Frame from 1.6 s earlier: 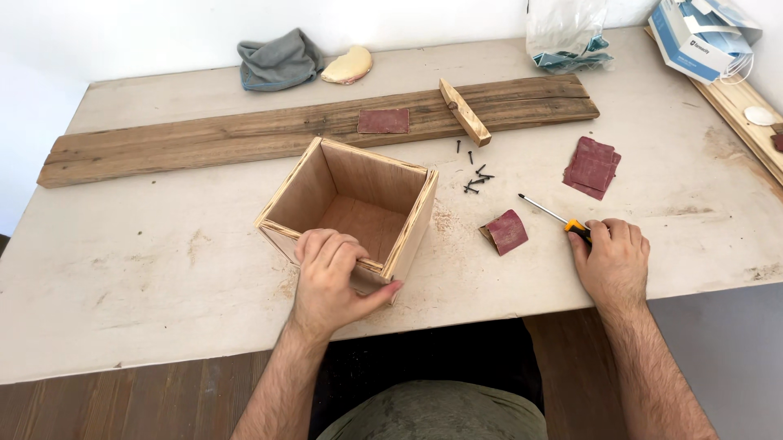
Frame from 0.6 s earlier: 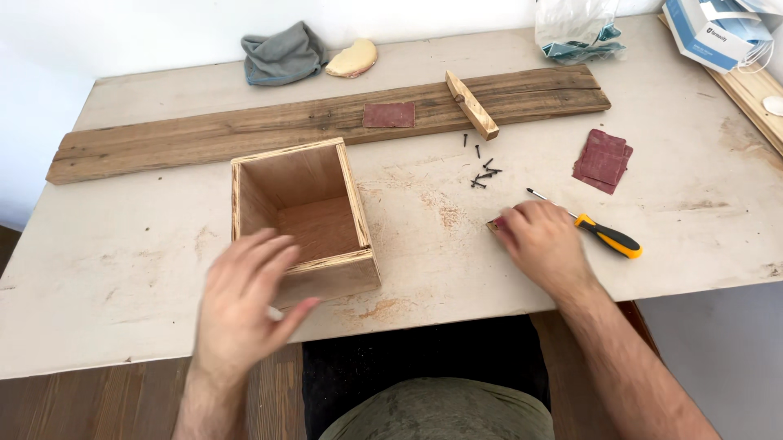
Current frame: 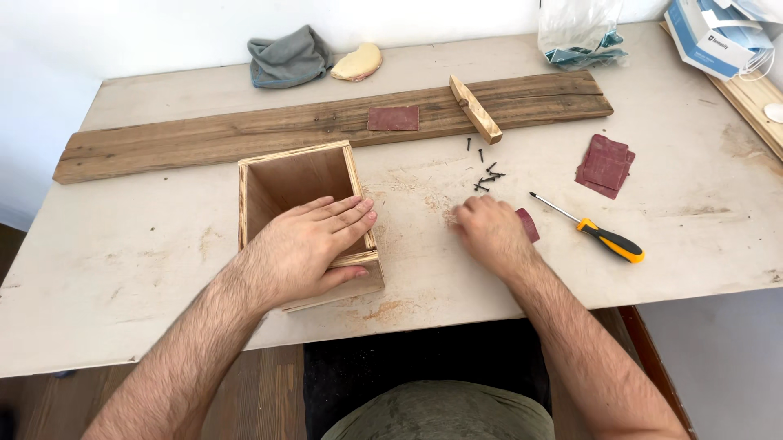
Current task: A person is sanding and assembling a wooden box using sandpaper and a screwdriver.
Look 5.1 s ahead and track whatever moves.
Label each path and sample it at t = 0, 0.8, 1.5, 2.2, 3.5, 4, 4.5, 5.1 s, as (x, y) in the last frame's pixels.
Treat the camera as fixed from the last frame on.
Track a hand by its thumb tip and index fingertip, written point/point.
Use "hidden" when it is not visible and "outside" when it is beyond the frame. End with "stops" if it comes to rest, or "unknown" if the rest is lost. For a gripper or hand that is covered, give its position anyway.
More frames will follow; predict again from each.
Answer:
open plywood box: (307, 222) (329, 225) (338, 223) stops
black screw: (478, 185) hidden hidden (427, 232) stops
left hand: (366, 269)/(372, 218) (411, 247)/(402, 202) (409, 219)/(425, 202) stops
right hand: (459, 229)/(459, 216) (489, 187)/(483, 187) (482, 193)/(488, 190) (435, 234)/(430, 234) (435, 234)/(436, 230) (439, 238)/(438, 235) (438, 237)/(438, 234) (428, 245)/(435, 230)

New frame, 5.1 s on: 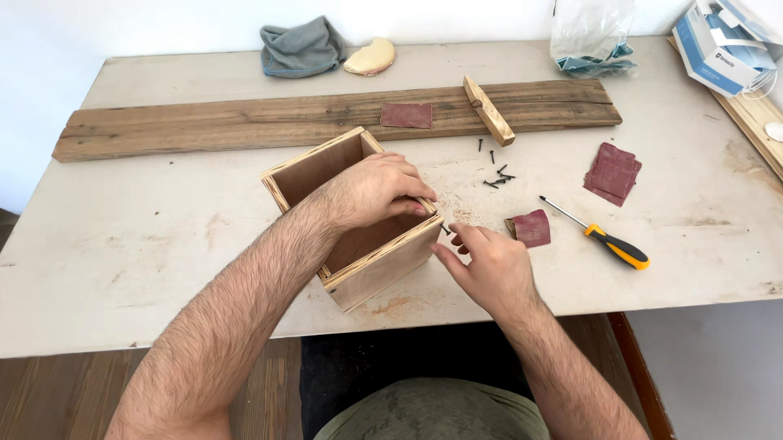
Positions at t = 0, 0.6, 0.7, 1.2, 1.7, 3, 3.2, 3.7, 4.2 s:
open plywood box: (352, 220) (361, 221) (360, 223) (363, 233) stops
yellow and black screwdriver: (595, 231) (595, 231) (595, 231) (595, 231) (592, 232) (549, 226) stops
black screw: (445, 229) (458, 202) stops
left hand: (428, 215)/(433, 199) (435, 197)/(419, 187) stops
right hand: (442, 244)/(449, 229) (465, 258)/(469, 230) (458, 261)/(461, 224) (439, 269)/(447, 217) (606, 266)/(621, 242) (591, 246)/(594, 223) stops

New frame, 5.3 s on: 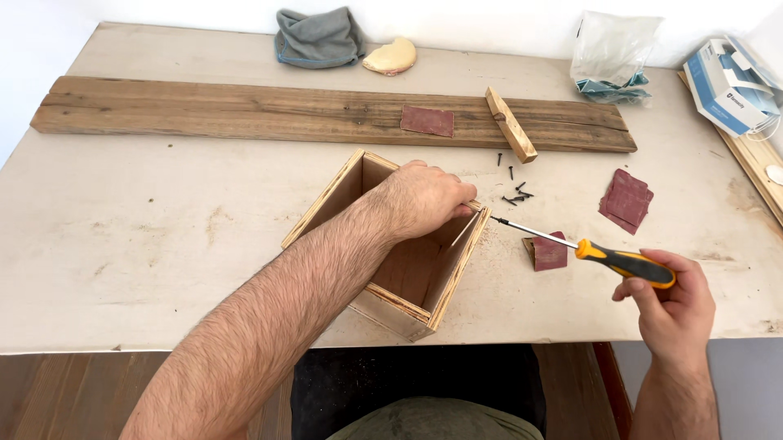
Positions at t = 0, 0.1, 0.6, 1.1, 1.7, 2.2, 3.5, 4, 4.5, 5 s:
yellow and black screwdriver: (587, 249) (588, 246) (580, 257) (574, 258) (576, 256) (571, 257) stops
black screw: (495, 219) (496, 218) (492, 218) (491, 216) (490, 214) (487, 215) (479, 215) stops
right hand: (629, 278)/(644, 260) (636, 268)/(646, 251) (626, 300)/(644, 268) (624, 287)/(622, 277) (622, 293)/(641, 267) (625, 280)/(621, 277) (608, 291)/(622, 264) (612, 284)/(608, 280) (604, 290)/(625, 261) (601, 290)/(611, 275)

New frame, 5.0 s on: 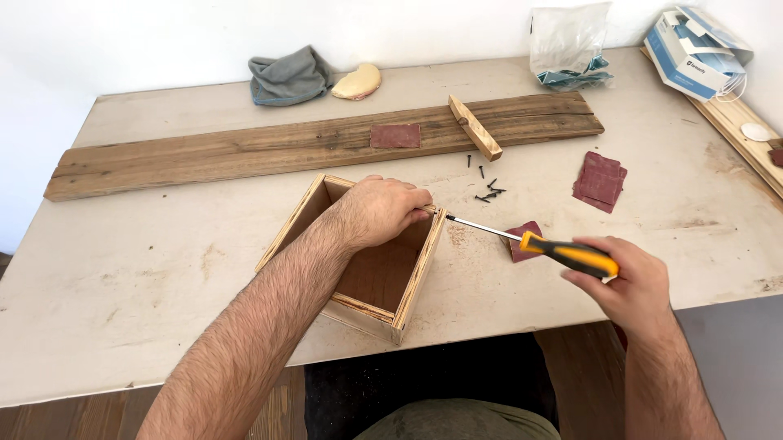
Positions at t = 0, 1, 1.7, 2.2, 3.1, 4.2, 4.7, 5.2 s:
right hand: (570, 270)/(578, 254) (581, 267)/(587, 244) (573, 259)/(577, 256) (572, 251)/(569, 241) (530, 249)/(545, 233) (541, 243)/(548, 232) (545, 261)/(542, 235) (537, 255)/(533, 240)

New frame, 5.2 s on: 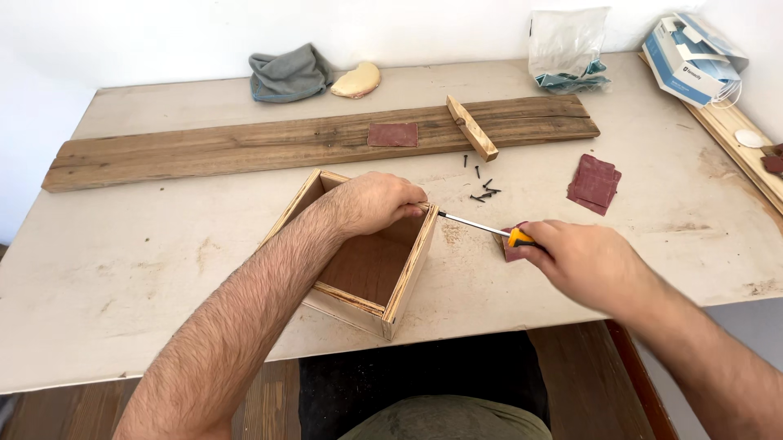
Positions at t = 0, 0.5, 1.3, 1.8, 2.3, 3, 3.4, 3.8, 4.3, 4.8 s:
yellow and black screwdriver: (517, 237) (505, 241) (506, 232) (543, 217) (520, 228) (506, 226) (504, 225) (516, 231) (487, 264) (477, 238)
left hand: (422, 212)/(410, 211) (422, 212)/(411, 211) (420, 213)/(414, 211) (420, 211)/(412, 213) (422, 210)/(414, 212) (422, 212)/(416, 212) (431, 213)/(417, 216) (432, 233)/(413, 217) (434, 233)/(438, 218) (433, 235)/(432, 220)
right hand: (525, 255)/(522, 240) (515, 253)/(514, 258) (510, 250)/(516, 269) (507, 241)/(538, 231) (517, 247)/(536, 238) (527, 241)/(530, 230) (526, 237)/(511, 251) (537, 240)/(523, 251) (493, 278)/(501, 268) (476, 230)/(480, 225)

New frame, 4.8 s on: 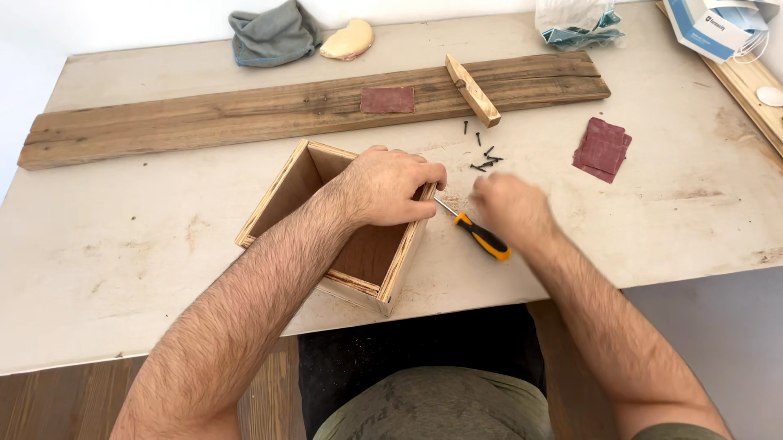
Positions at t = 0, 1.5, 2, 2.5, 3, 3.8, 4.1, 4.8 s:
yellow and black screwdriver: (467, 224) (467, 224) (467, 224) (467, 224) (467, 224) (467, 224) (467, 224) (484, 215)
black screw: (487, 163) (441, 211) stops
right hand: (477, 201)/(482, 195) (444, 212)/(445, 204) (436, 217)/(440, 209) (438, 222)/(440, 201) (437, 210)/(437, 213) (443, 216)/(444, 209) (443, 214)/(443, 211) (486, 230)/(493, 217)

